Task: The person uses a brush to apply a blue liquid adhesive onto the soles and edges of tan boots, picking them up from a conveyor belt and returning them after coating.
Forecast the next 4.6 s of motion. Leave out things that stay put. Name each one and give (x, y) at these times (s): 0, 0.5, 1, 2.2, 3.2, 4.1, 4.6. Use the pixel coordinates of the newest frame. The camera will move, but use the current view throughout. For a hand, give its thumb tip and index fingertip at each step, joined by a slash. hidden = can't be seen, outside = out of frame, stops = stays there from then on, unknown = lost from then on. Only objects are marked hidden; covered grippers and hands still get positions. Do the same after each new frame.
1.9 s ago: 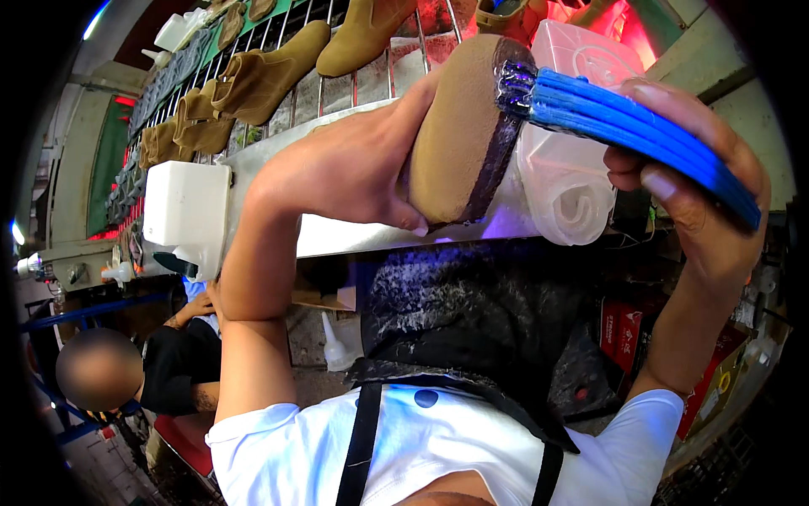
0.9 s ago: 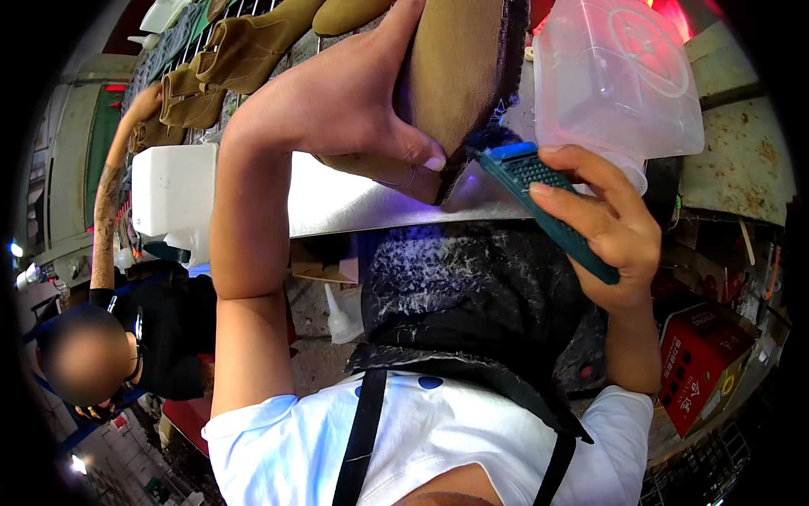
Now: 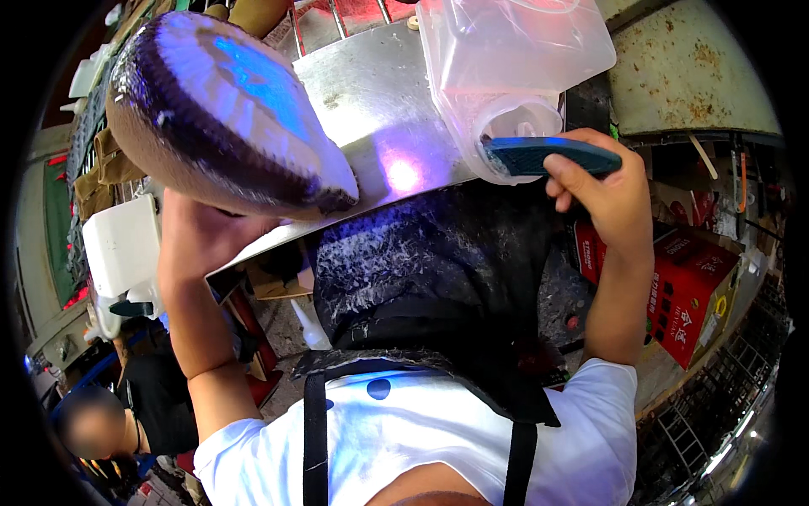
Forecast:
blue-green glue brush: (551, 156) (486, 92) (501, 126) (455, 253) (467, 359) (488, 260) (512, 344)
tan suede ankle boot: (227, 120) (317, 210) (304, 220) (301, 226) (299, 234) (273, 237) (264, 227)
left hand: (281, 223)/(259, 158) (285, 260)/(303, 112) (281, 281)/(286, 115) (279, 263)/(280, 115) (250, 215)/(289, 129) (213, 200)/(270, 132) (206, 173)/(269, 152)
right hand: (552, 153)/(551, 147) (556, 117)/(504, 99) (536, 211)/(512, 107) (472, 287)/(447, 217) (507, 374)/(478, 316) (537, 305)/(482, 195) (560, 378)/(491, 291)

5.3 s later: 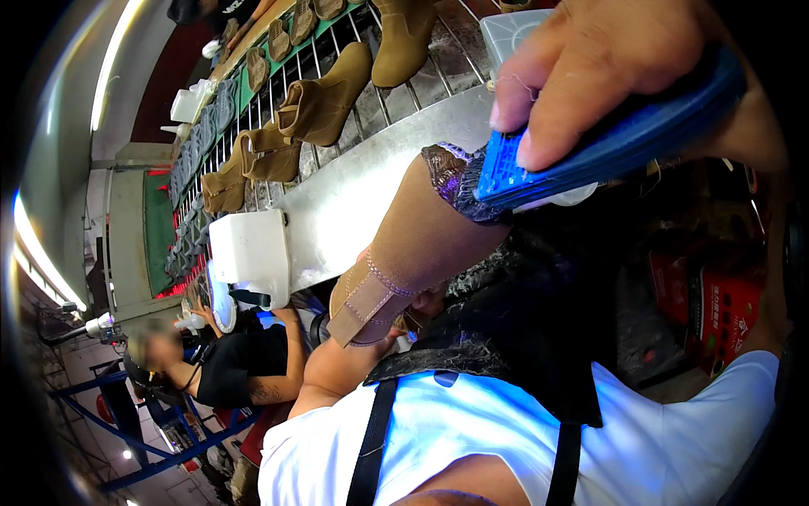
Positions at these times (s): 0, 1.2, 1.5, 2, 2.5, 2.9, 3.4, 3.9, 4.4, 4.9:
blue-green glue brush: (600, 149) (539, 189) (555, 208) (639, 210) (640, 226) (642, 240) (631, 232) (586, 188) (554, 189) (565, 176)
tan suede ankle boot: (417, 240) (417, 259) (413, 260) (319, 107) (420, 5) (458, 0) (477, 10) (483, 6) stops
tan suede ankle boot: (271, 154) (271, 154) (271, 154) (271, 154) (271, 154) (271, 154) (271, 154) (271, 154) (271, 154) (302, 130)
left hand: (396, 205)/(418, 193) (421, 271)/(427, 241) (411, 259)/(414, 226) (322, 95)/(322, 65) outside outside (480, 14)/(503, 16) (421, 51)/(429, 38) (412, 170)/(413, 165) (284, 101)/(275, 117)
right hand: (598, 154)/(549, 131) (564, 198)/(541, 199) (577, 226)/(554, 212) (636, 232)/(647, 200) (637, 249)/(647, 224) (640, 252)/(650, 237) (627, 247)/(640, 222) (576, 205)/(587, 176) (556, 201)/(549, 170) (567, 188)/(566, 159)

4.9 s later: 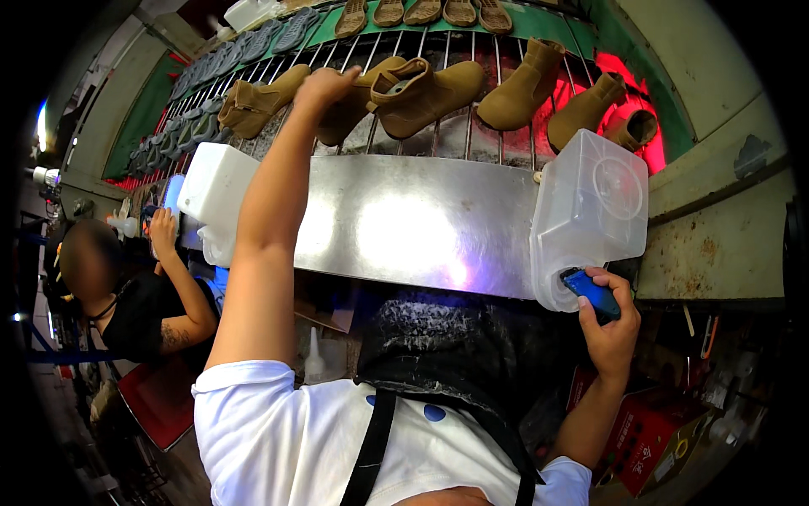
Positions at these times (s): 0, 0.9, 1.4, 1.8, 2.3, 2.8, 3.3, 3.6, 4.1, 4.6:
blue-green glue brush: (589, 292) (598, 287) (588, 292) (585, 290) (585, 315) (469, 276) (481, 281) (489, 279) (507, 239) (490, 283)
tan suede ankle boot: (348, 108) (425, 227) (426, 204) (461, 180) (405, 264) (407, 266) (409, 260) (410, 255) stops
left hand: (349, 67)/(326, 77) (389, 180)/(380, 166) (419, 260)/(482, 262) (453, 218)/(450, 97) (376, 228)/(400, 201) (399, 297)/(390, 287) (401, 305)/(394, 294) (401, 305)/(395, 298) (395, 308)/(395, 301) (395, 306)/(403, 304)
right hand: (585, 303)/(598, 280) (596, 282)/(602, 281) (589, 292)/(593, 283) (582, 293)/(586, 281) (599, 316)/(594, 310) (476, 296)/(474, 274) (476, 294)/(485, 273) (483, 288)/(488, 272) (499, 242)/(505, 227) (483, 291)/(491, 273)

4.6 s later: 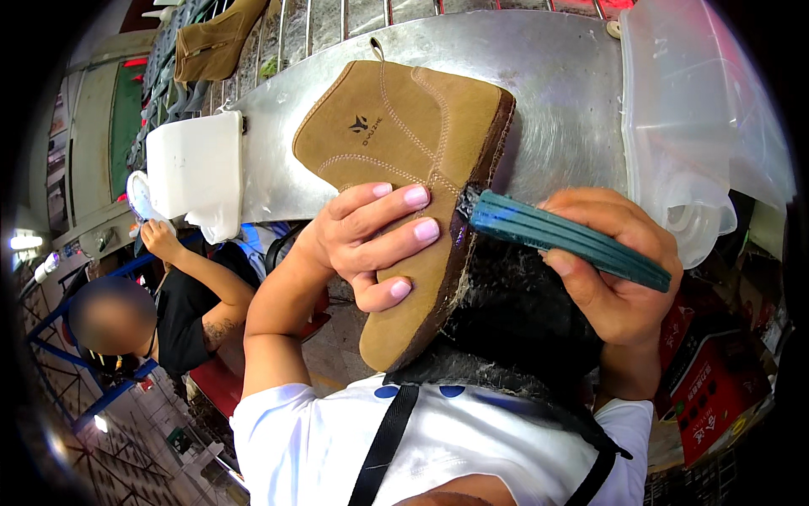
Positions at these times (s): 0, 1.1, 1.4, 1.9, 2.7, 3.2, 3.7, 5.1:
blue-green glue brush: (562, 238) (580, 355) (580, 361) (639, 289) (596, 440) (585, 485) (674, 496) hidden
tan suede ankle boot: (417, 183) (433, 241) (444, 246) (442, 243) (466, 252) (497, 233) (563, 191) (564, 89)
left hand: (408, 267)/(408, 281) (444, 227)/(438, 223) (457, 217)/(443, 198) (454, 220)/(453, 211) (466, 213)/(485, 192) (489, 208)/(523, 131) (519, 194)/(591, 62) (472, 226)/(546, 52)
right hand: (551, 252)/(564, 220) (594, 369)/(575, 346) (562, 379)/(589, 339) (647, 308)/(639, 269) (581, 461)/(607, 415) (581, 482)/(603, 470) outside/(690, 499) unknown

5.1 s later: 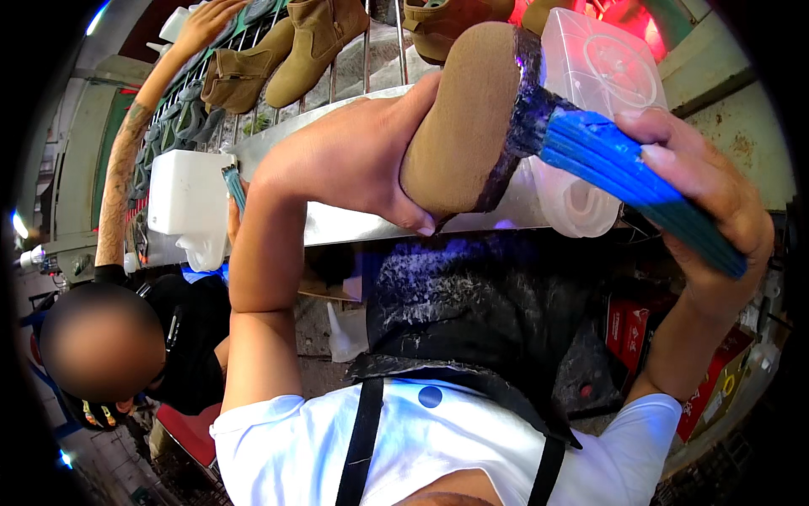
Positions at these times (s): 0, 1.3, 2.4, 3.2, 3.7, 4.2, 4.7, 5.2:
blue-green glue brush: (632, 177) (618, 221) (571, 167) (584, 294) (576, 305) (568, 297) (581, 372) (594, 403)
tan suede ankle boot: (470, 124) (391, 111) (429, 226) (447, 252) (442, 253) (433, 254) (437, 275) (426, 268)
left hand: (420, 221)/(459, 104) (392, 225)/(385, 129) (409, 233)/(433, 166) (434, 284)/(448, 179) (433, 272)/(449, 175) (431, 249)/(446, 182) (448, 231)/(462, 193) (420, 182)/(445, 199)
right hand: (646, 213)/(639, 142) (624, 222)/(620, 212) (616, 194)/(583, 164) (587, 322)/(594, 268) (579, 330)/(578, 278) (575, 319)/(572, 277) (586, 400)/(582, 355) (591, 412)/(613, 376)

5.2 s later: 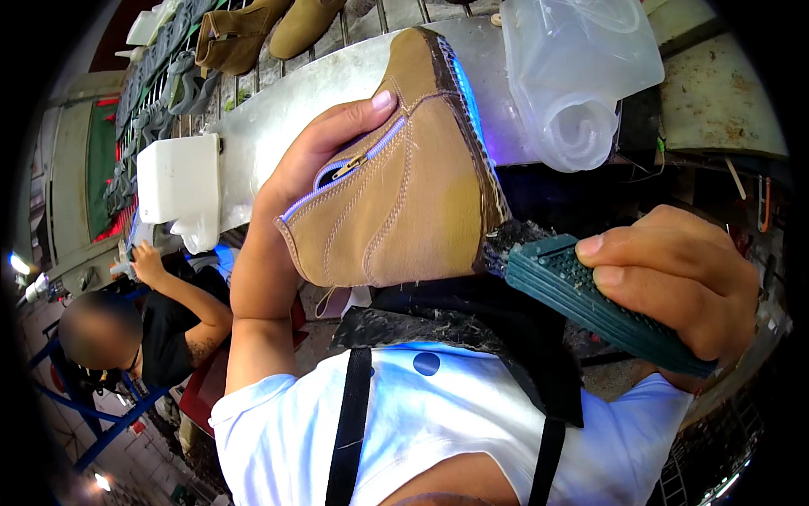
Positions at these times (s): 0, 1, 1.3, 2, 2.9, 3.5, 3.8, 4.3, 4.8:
blue-green glue brush: (597, 301) (707, 214) (708, 217) (678, 191) (587, 199) (514, 109) (510, 93) (648, 33) outside
tan suede ankle boot: (404, 183) (365, 199) (371, 211) (356, 229) (339, 236) (343, 199) (328, 187) (232, 83) (358, 14)
left hand: (386, 97)/(418, 116) (398, 75)/(469, 95) (414, 101)/(488, 129) (380, 147)/(465, 182) (363, 182)/(443, 227) (298, 123)/(358, 109) (315, 114)/(356, 88) (262, 66)/(274, 28) outside
right hand: (596, 314)/(614, 267) (655, 202)/(630, 112) (646, 262)/(655, 171) (662, 276)/(642, 219) (611, 235)/(589, 216) (538, 158)/(530, 115) (519, 143)/(501, 116) (723, 69)/(672, 39) unknown

